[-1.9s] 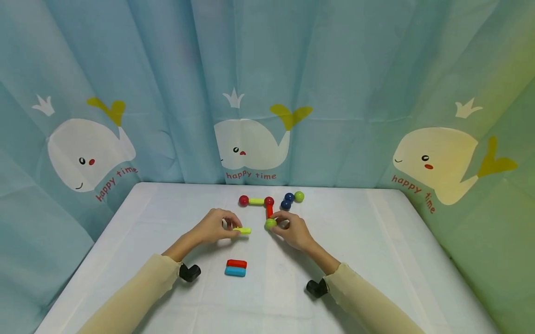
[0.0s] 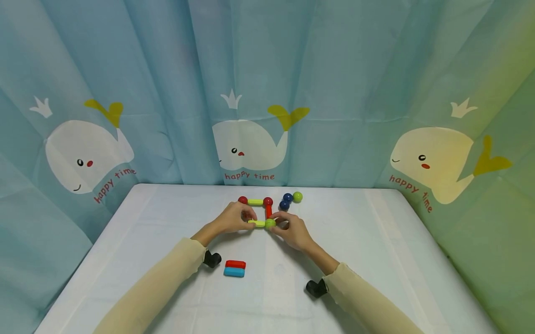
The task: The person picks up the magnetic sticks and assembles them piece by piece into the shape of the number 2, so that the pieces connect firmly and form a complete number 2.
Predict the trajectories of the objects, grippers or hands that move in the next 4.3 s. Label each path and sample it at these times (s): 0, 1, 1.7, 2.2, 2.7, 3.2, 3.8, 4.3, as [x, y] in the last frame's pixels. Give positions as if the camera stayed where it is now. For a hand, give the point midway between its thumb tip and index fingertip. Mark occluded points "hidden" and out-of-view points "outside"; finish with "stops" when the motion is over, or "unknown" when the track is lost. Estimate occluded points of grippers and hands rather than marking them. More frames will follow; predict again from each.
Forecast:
left hand: [265, 224] [266, 224] [267, 221] [276, 200] [288, 195] [295, 202] stops

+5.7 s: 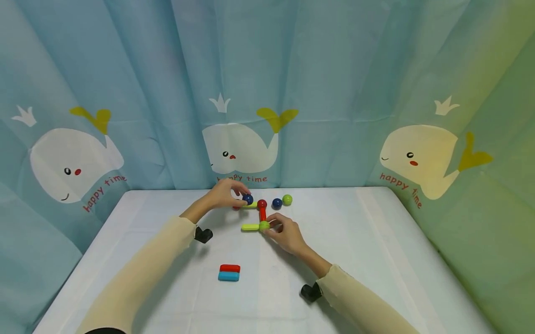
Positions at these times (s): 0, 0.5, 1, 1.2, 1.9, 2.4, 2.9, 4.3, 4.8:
dark blue magnetic ball: [247, 199] [229, 211] [229, 224] [230, 224] stops
left hand: [259, 199] [240, 212] [239, 223] [241, 224] stops
right hand: [275, 226] [275, 226] [275, 226] [275, 226] [273, 224] [273, 223] [274, 222] [238, 259] [235, 266]

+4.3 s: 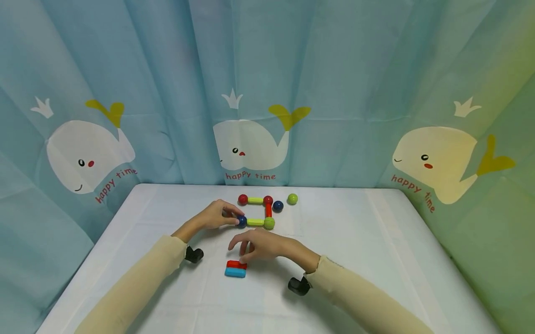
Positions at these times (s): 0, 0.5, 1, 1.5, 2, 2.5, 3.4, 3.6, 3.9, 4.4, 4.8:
red magnetic stick: [237, 264] [237, 264] [237, 264] [238, 264] [247, 249] [253, 243] [243, 236] stops
right hand: [245, 256] [242, 264] [242, 265] [244, 265] [255, 246] [263, 242] [254, 232] stops

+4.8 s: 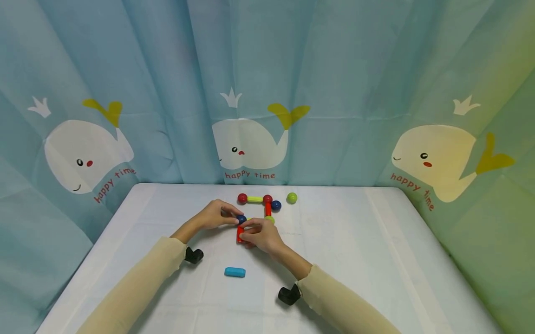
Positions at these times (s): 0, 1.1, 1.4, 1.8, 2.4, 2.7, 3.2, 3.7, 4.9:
lime green magnetic ball: [292, 198] [292, 198] [292, 198] [292, 198] [292, 198] [292, 199] [293, 199] [294, 208] [276, 231]
right hand: [251, 232] [295, 213] [301, 207] [308, 199] [304, 196] [303, 197] [304, 198] [305, 208] [287, 231]

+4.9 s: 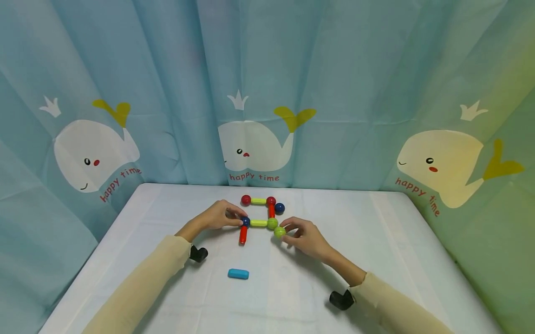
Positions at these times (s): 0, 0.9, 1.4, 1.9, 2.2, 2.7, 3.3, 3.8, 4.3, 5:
lime green magnetic ball: [280, 233] [254, 245] [247, 249] [244, 248] stops
right hand: [291, 233] [265, 245] [258, 249] [255, 249] [252, 248] [251, 249] [254, 248] [260, 249] [252, 263] [249, 273]

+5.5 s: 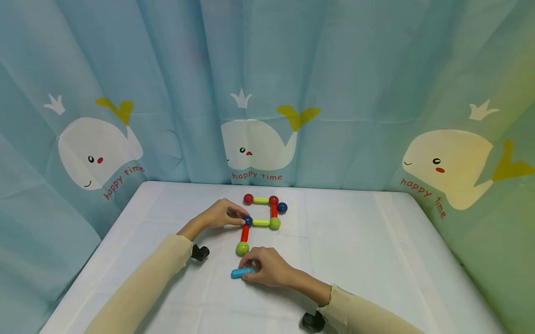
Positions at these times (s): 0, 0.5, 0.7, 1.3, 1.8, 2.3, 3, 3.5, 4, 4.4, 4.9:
light blue magnetic stick: [242, 272] [252, 266] [259, 260] [268, 250] [264, 246] [259, 248] stops
right hand: [252, 272] [262, 266] [268, 261] [277, 251] [273, 249] [269, 249] [266, 250] [272, 240] [293, 207] stops

